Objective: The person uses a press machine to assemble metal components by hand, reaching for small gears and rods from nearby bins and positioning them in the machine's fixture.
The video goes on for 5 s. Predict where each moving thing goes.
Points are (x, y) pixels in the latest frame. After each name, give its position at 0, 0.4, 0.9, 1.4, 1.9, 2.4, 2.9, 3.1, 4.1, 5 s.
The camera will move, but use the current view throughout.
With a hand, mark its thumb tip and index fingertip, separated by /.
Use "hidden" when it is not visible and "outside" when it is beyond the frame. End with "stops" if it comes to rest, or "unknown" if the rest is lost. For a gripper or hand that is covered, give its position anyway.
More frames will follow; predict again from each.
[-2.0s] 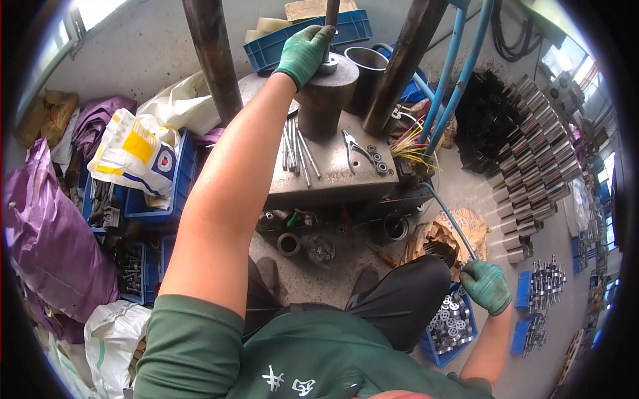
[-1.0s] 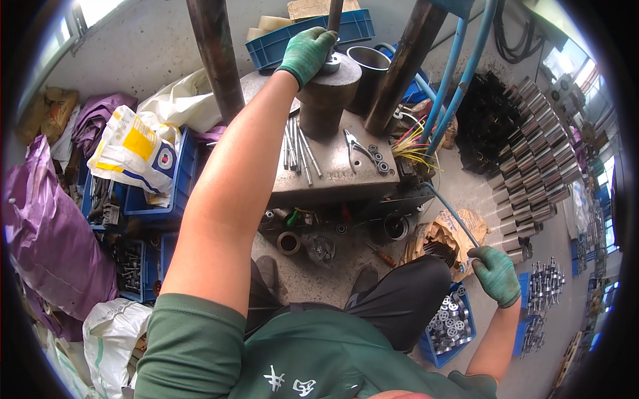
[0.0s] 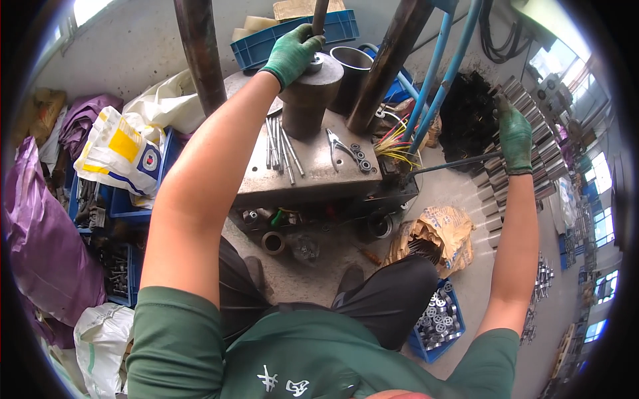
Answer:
blue press lever with ball knob: (461, 163) (464, 172) (446, 203) (458, 212) stops
steel pressing sleeve: (321, 13) (384, 136) (310, 164) stops
steel shaft with fitted rotor: (313, 63) (316, 137) (319, 222) (324, 225) (221, 143) stops
thin steel shaft: (282, 148) (282, 148) (282, 148) (282, 148) (282, 148) (282, 148) (282, 148) (282, 148) (322, 179) (344, 194)
small ball bearing: (365, 166) (365, 166) (365, 166) (365, 166) (365, 166) (365, 166) (370, 165) (375, 160) (372, 154) (352, 170)
left hand: (324, 38)/(323, 35) (352, 139)/(353, 123) (319, 188)/(326, 199) (334, 224)/(332, 221) (203, 126)/(208, 126) (244, 141)/(247, 143) (273, 159)/(270, 137) (268, 151)/(264, 134) (322, 206)/(326, 184) (336, 226)/(338, 207)
right hand: (498, 101)/(499, 103) (496, 123)/(499, 126) (437, 218)/(442, 203) (370, 185)/(370, 180) (362, 175)/(361, 171) (378, 164)/(376, 153) (368, 169)/(372, 157) (373, 162)/(375, 153) (380, 151)/(375, 150) (364, 163)/(348, 162)

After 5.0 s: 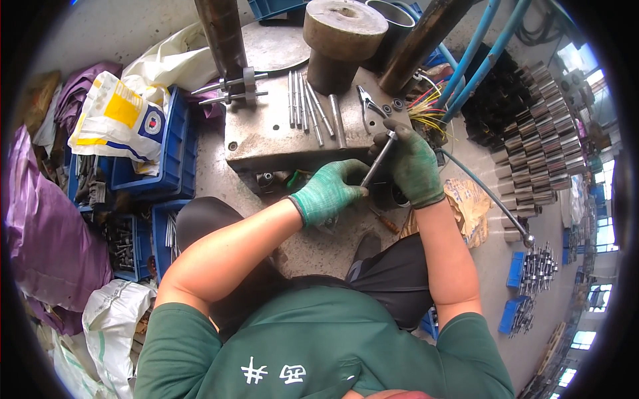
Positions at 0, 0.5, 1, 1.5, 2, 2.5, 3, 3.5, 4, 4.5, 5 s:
thin steel shaft: (378, 161) (375, 140) (430, 163) hidden hidden hidden hidden hidden hidden hidden hidden
small ball bearing: (392, 135) (372, 142) hidden hidden hidden hidden hidden hidden hidden hidden hidden
round slotted metal rotor: hidden hidden hidden hidden hidden hidden hidden hidden hidden (484, 312) (387, 226)
round slotted metal rotor: hidden hidden hidden hidden hidden hidden hidden hidden hidden (484, 297) (369, 224)
round slotted metal rotor: hidden hidden hidden hidden hidden hidden hidden hidden hidden (499, 302) (388, 197)
left hand: (368, 195)/(370, 174) (357, 175)/(359, 157) (304, 116)/(298, 100) (295, 104)/(283, 87) (288, 101)/(281, 87) (283, 100)/(277, 87) (288, 101)/(282, 89) (285, 99)/(280, 87) (285, 93)/(279, 81) (347, 162)/(353, 151) (374, 183)/(386, 173)
right hand: (404, 127)/(385, 125) (382, 134)/(363, 130) (428, 176)/(427, 164) (454, 289)/(455, 286) (449, 305)/(450, 302) (437, 300)/(438, 296) (444, 306)/(445, 306) (437, 300)/(443, 295) (443, 309)/(443, 312) (493, 311)/(482, 305) (390, 220)/(384, 214)

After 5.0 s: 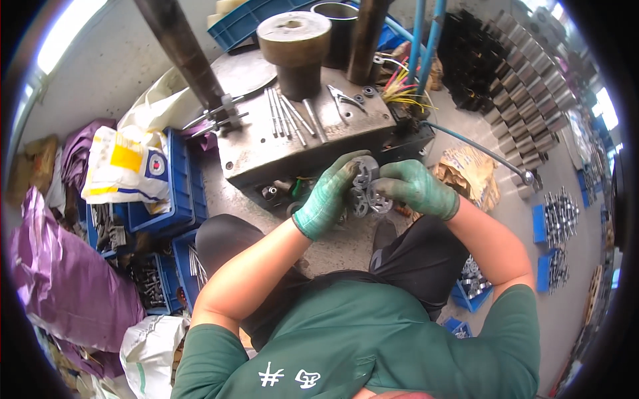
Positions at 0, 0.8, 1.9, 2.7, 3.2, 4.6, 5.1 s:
blue press lever with ball knob: (482, 149) (482, 149) (482, 149) (482, 149) hidden (474, 145) (483, 119)
steel pressing sleeve: (316, 120) (316, 120) (316, 120) (316, 120) (316, 120) (341, 108) (217, 18)
thin steel shaft: hidden hidden (367, 182) (369, 176) (351, 169) (346, 156) (273, 28)
small ball bearing: hidden hidden (366, 172) (368, 179) (348, 162) (345, 148) (264, 25)
round slotted metal rotor: (379, 201) (367, 192) (362, 148) (358, 132) (345, 47) (299, 21) (299, 21)
round slotted metal rotor: (358, 201) (336, 214) (303, 169) stops
round slotted metal rotor: (363, 170) hidden (322, 169) stops
left hand: (352, 164)/(368, 155) (337, 174)/(353, 183) (330, 180)/(337, 179) (372, 200)/(374, 191) (360, 175)/(361, 178) (349, 163)/(346, 154) (280, 27)/(266, 13)
right hand: (378, 194)/(375, 192) (370, 189)/(359, 197) (370, 154)/(361, 142) (358, 143)/(368, 119) (349, 46)/(358, 32) (498, 153)/(494, 141) (504, 87)/(514, 65)

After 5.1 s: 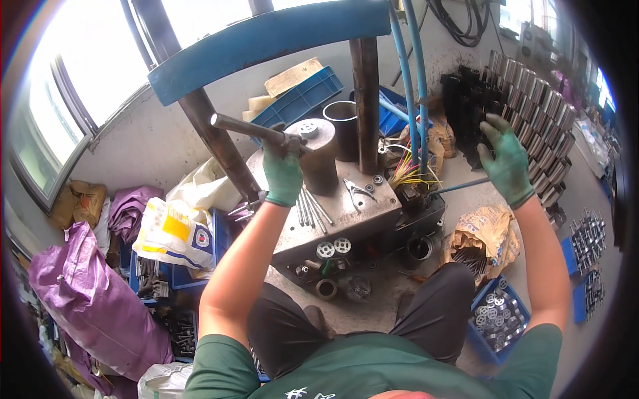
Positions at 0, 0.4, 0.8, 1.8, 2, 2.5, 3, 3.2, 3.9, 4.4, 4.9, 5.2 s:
blue press lever with ball knob: (471, 183) (462, 169) (465, 185) (462, 211) (458, 217) (457, 224) (453, 219) (460, 190) (456, 227) (458, 219) (457, 222) (457, 217)
steel pressing sleeve: (246, 129) (247, 86) (286, 66) (284, 70) (286, 68) (292, 67) (294, 74) (294, 75) (297, 75) (296, 79) stops
thin steel shaft: (288, 141) (286, 112) (298, 108) (297, 108) (297, 106) (301, 105) (302, 112) (302, 111) (303, 111) (302, 110) (301, 113) hidden
small ball bearing: (281, 139) (277, 105) (296, 97) (294, 100) (294, 99) (299, 97) (299, 103) (299, 103) (301, 103) (299, 104) hidden hidden
left hand: (292, 140)/(281, 128) (284, 105)/(277, 98) (302, 104)/(296, 97) (300, 110)/(299, 112) (302, 109)/(301, 111) (304, 107)/(303, 110) (305, 109)/(304, 109) (304, 109)/(303, 109) (308, 109)/(307, 110) (306, 106)/(304, 106) stops
right hand: (479, 148)/(483, 123) (459, 116)/(470, 109) (482, 154)/(481, 147) (484, 241)/(474, 229) (483, 253)/(478, 244) (479, 260)/(480, 258) (481, 246)/(482, 243) (486, 158)/(486, 149) (481, 268)/(478, 263) (483, 254)/(482, 251) (480, 263)/(482, 260) (486, 251)/(481, 247)

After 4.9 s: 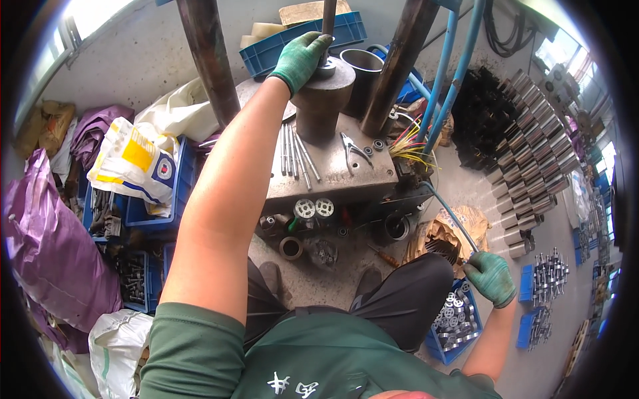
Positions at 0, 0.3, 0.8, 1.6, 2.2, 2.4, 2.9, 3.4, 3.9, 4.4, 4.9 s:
blue press lever with ball knob: (455, 219) (457, 214) (458, 218) (456, 208) (476, 164) (476, 163) (472, 205) stops
steel pressing sleeve: (329, 14) (330, 15) (333, 16) (325, 13) (331, 17) (328, 14) (339, 134) (337, 167) stops
thin steel shaft: (326, 48) hidden hidden hidden hidden hidden (347, 201) (345, 219) (315, 203) (234, 164) (234, 165)
round slotted metal rotor: (326, 68) hidden hidden hidden (329, 68) (324, 69) (348, 216) (348, 224) (319, 208) (250, 162) (248, 163)
left hand: (331, 38)/(332, 44) (333, 39)/(335, 45) (334, 42)/(335, 48) (325, 48)/(325, 43) (334, 43)/(334, 41) (333, 48)/(332, 43) (347, 171)/(354, 185) (340, 190)/(350, 202) (314, 192)/(318, 187) (221, 167)/(227, 165) (287, 186)/(286, 172)
right hand: (468, 270)/(471, 267) (478, 260)/(474, 254) (476, 264)/(471, 257) (487, 246)/(481, 237) (511, 99)/(517, 113) (507, 100)/(516, 121) (494, 204)/(501, 200) (399, 192)/(399, 187) (385, 192)/(385, 188) (380, 179)/(379, 176) (383, 162)/(379, 150)

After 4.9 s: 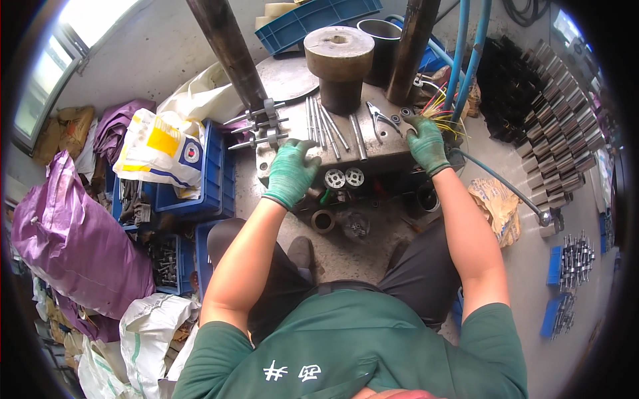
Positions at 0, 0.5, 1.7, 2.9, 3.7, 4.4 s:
thin steel shaft: (330, 135) (324, 134) (388, 176) (389, 161) (376, 178) (365, 190)
small ball bearing: (395, 119) (403, 133) (392, 148) (381, 158) hidden hidden
left hand: (314, 159)/(311, 145) (335, 174)/(330, 163) (382, 204)/(386, 193) (379, 192)/(378, 187) (353, 182)/(340, 184) (336, 170)/(340, 178)
right hand: (409, 131)/(404, 118) (405, 140)/(403, 126) (400, 154)/(400, 139) (391, 149)/(377, 149) (366, 182)/(367, 182) (349, 199)/(365, 169)

